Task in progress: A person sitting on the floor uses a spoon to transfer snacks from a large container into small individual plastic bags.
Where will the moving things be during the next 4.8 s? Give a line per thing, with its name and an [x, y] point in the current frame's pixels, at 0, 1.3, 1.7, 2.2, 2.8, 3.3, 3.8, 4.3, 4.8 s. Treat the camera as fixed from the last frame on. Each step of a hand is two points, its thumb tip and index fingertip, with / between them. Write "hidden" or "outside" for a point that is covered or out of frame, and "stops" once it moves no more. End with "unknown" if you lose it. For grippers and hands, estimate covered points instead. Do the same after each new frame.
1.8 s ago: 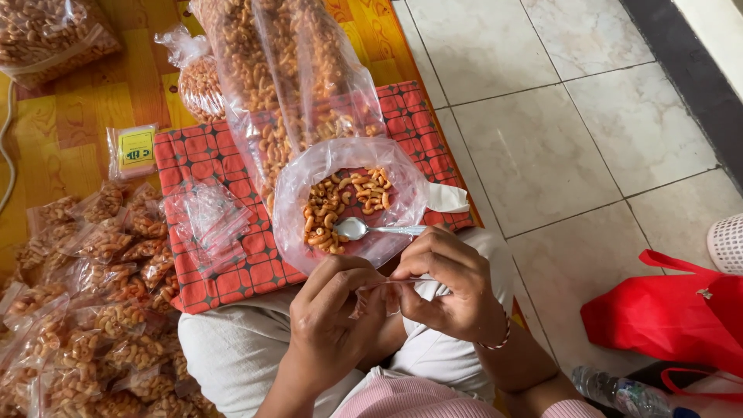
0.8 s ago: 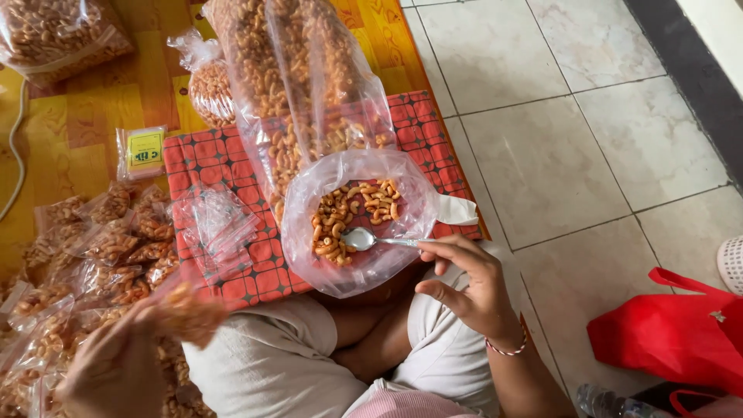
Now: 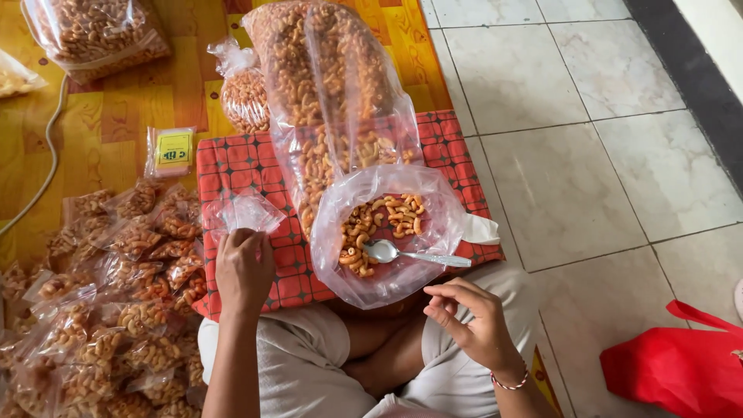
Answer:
metal spoon: [411, 254] [411, 254] [411, 254] [411, 254] hidden hidden hidden hidden [453, 267]
small clear zip bag: [252, 217] [395, 310] [396, 337] [389, 340] [340, 344] [339, 320] [337, 323] [340, 332] [377, 282]
left hand: [263, 237]/[264, 236] [406, 337]/[406, 321] [401, 349]/[399, 301] [389, 361]/[389, 312] [346, 351]/[351, 313] [356, 338]/[341, 288] [352, 356]/[340, 287] [359, 356]/[332, 287] [391, 310]/[361, 250]
right hand: [426, 313]/[425, 293] [409, 310]/[397, 296] [402, 341]/[406, 333] [414, 335]/[403, 319] [417, 256]/[414, 247] [339, 144]/[339, 145] [342, 134]/[337, 128] [405, 230]/[388, 213] [508, 300]/[492, 285]

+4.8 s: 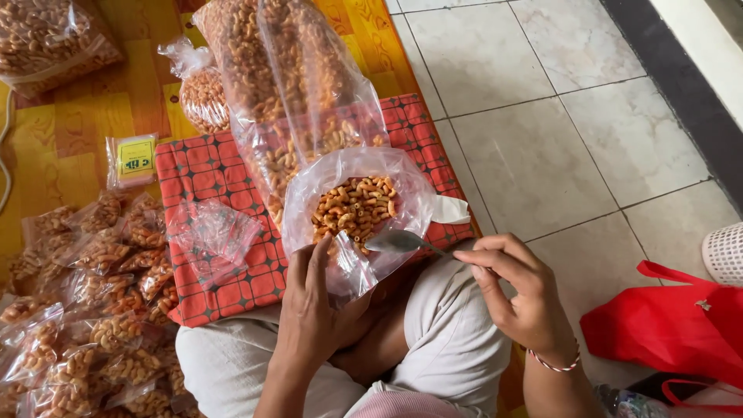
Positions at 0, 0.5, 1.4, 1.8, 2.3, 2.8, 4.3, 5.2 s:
metal spoon: [420, 244] [388, 217] [371, 253] [373, 265] [365, 255] [358, 264] [396, 238] [399, 294]
small clear zip bag: [349, 267] [371, 281] [362, 291] [366, 289] [374, 292] [373, 304] [320, 293] [357, 284]
left hand: [366, 293]/[329, 236] [373, 295]/[352, 248] [383, 304]/[353, 271] [388, 309]/[365, 275] [381, 305]/[365, 261] [382, 316]/[366, 280] [338, 292]/[310, 272] [370, 291]/[345, 249]
right hand: [476, 271]/[459, 258] [388, 278]/[397, 270] [382, 293]/[382, 286] [381, 292]/[379, 282] [373, 299]/[376, 274] [378, 302]/[381, 271] [427, 240]/[423, 232] [428, 312]/[414, 301]

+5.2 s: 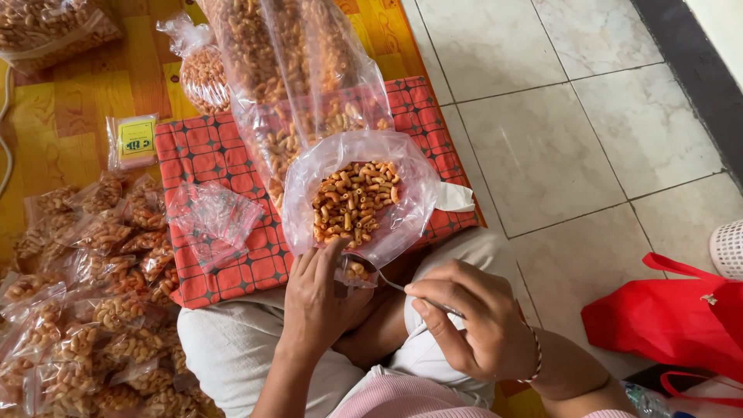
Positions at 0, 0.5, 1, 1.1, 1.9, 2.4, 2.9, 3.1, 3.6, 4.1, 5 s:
metal spoon: [395, 286] [384, 304] [416, 224] [407, 225] [404, 224] [439, 232] [396, 289] [414, 254] [400, 228] [412, 225] [378, 302]
small clear zip bag: [355, 274] [365, 280] [330, 284] [329, 284] [335, 275] [352, 264] [367, 264] [353, 260] [333, 269] [329, 269] [371, 273]
left hand: [368, 281]/[344, 238] [376, 286]/[360, 253] [343, 288]/[327, 262] [343, 290]/[325, 260] [346, 287]/[325, 244] [363, 273]/[344, 239] [382, 270]/[363, 234] [367, 263]/[346, 238] [352, 268]/[324, 234] [346, 270]/[325, 246] [380, 277]/[365, 241]
right hand: [425, 305]/[411, 292] [411, 331]/[392, 316] [432, 234]/[432, 225] [424, 234]/[425, 226] [434, 227]/[433, 221] [484, 228]/[479, 217] [425, 311]/[417, 305] [477, 296]/[475, 291] [418, 237]/[419, 228] [446, 224]/[444, 217] [399, 327]/[381, 311]

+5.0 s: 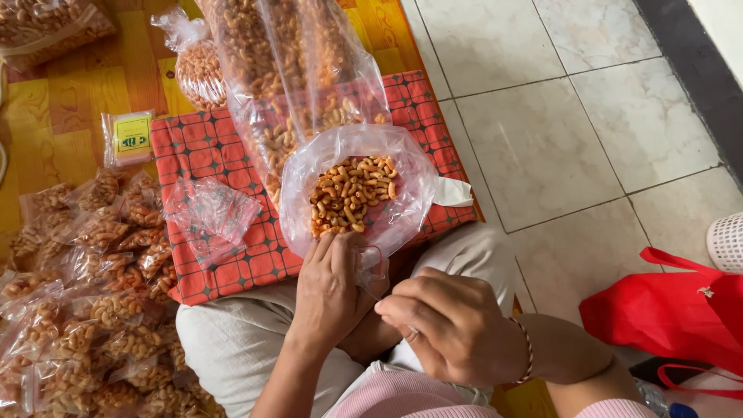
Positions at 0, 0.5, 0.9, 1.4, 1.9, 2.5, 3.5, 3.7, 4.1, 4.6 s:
metal spoon: [377, 297] [400, 273] [406, 218] [400, 222] [400, 225] [422, 240] [400, 224] [404, 222] [428, 219] [398, 281]
small clear zip bag: [370, 269] [351, 264] [326, 273] [324, 276] [318, 281] [348, 265] [322, 270] [323, 270] [339, 266] [355, 261]
left hand: [379, 273]/[364, 237] [365, 266]/[341, 236] [348, 272]/[323, 245] [347, 275]/[321, 244] [340, 281]/[317, 253] [364, 276]/[337, 243] [340, 272]/[319, 240] [340, 275]/[319, 241] [349, 273]/[329, 244] [372, 267]/[349, 235]
right hand: [398, 321]/[380, 305] [460, 316]/[453, 309] [423, 226]/[423, 217] [425, 225]/[423, 217] [430, 226]/[428, 218] [462, 237]/[458, 225] [422, 230]/[422, 221] [431, 224]/[430, 218] [466, 217]/[463, 206] [440, 313]/[425, 310]

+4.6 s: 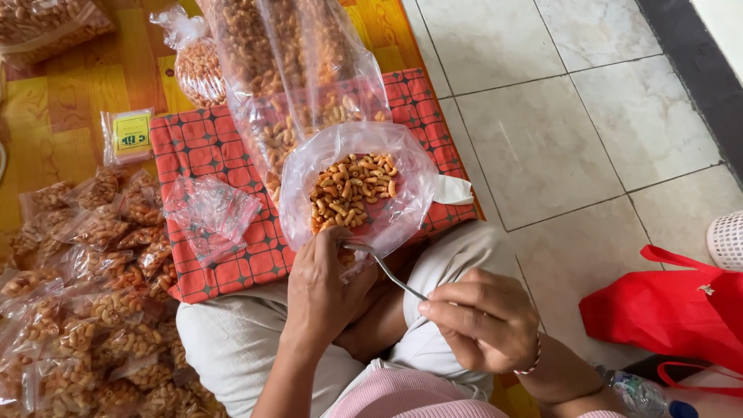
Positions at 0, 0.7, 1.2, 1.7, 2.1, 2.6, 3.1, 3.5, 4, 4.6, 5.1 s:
metal spoon: [395, 279] [397, 219] [406, 223] [441, 217] [416, 260] [399, 275] [402, 216] [400, 220] [435, 217] [404, 270] [397, 218]
small clear zip bag: [352, 259] [318, 261] [317, 262] [348, 257] [373, 264] [356, 261] [309, 260] [311, 260] [338, 257] [345, 258] [320, 260]
left hand: [369, 265]/[346, 232] [336, 266]/[311, 232] [339, 262]/[311, 234] [359, 266]/[336, 240] [392, 274]/[366, 238] [374, 260]/[349, 230] [331, 258]/[307, 233] [334, 256]/[310, 233] [352, 261]/[330, 239] [362, 268]/[335, 231] [340, 266]/[310, 235]
right hand: [437, 311]/[422, 308] [417, 227]/[418, 218] [435, 222]/[434, 214] [485, 208]/[481, 199] [431, 254]/[425, 251] [448, 314]/[433, 302] [419, 225]/[419, 217] [427, 221]/[425, 213] [481, 211]/[476, 201] [457, 308]/[451, 304] [417, 225]/[418, 216]

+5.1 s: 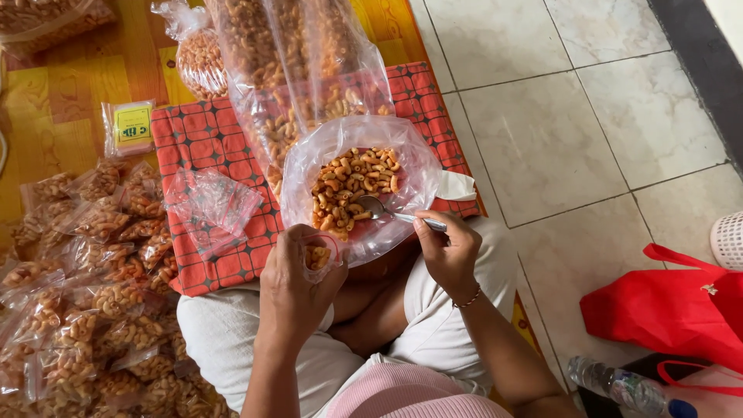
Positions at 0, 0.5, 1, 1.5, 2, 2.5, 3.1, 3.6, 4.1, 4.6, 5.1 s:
metal spoon: [398, 216] [409, 216] [423, 229] [415, 234] [390, 213] stops
small clear zip bag: [320, 257] [322, 257] [367, 260] [346, 264] [357, 272] [381, 288] [374, 292] [384, 287] [384, 290] [388, 301] [400, 313]
left hand: [340, 263]/[311, 232] [341, 266]/[313, 234] [378, 270]/[356, 234] [363, 281]/[346, 234] [377, 287]/[354, 251] [377, 285]/[381, 271] [378, 294]/[383, 277] [378, 283]/[378, 275] [376, 289]/[374, 272] [381, 293]/[377, 282] [389, 309]/[387, 289]
right hand: [418, 223]/[419, 214] [440, 215]/[439, 205] [454, 223]/[447, 213] [488, 270]/[491, 263] [415, 243]/[426, 215] [394, 279]/[386, 272] [393, 287]/[389, 279] [398, 285]/[394, 261] [412, 277]/[410, 271] [409, 288]/[408, 280] [423, 304]/[419, 292]

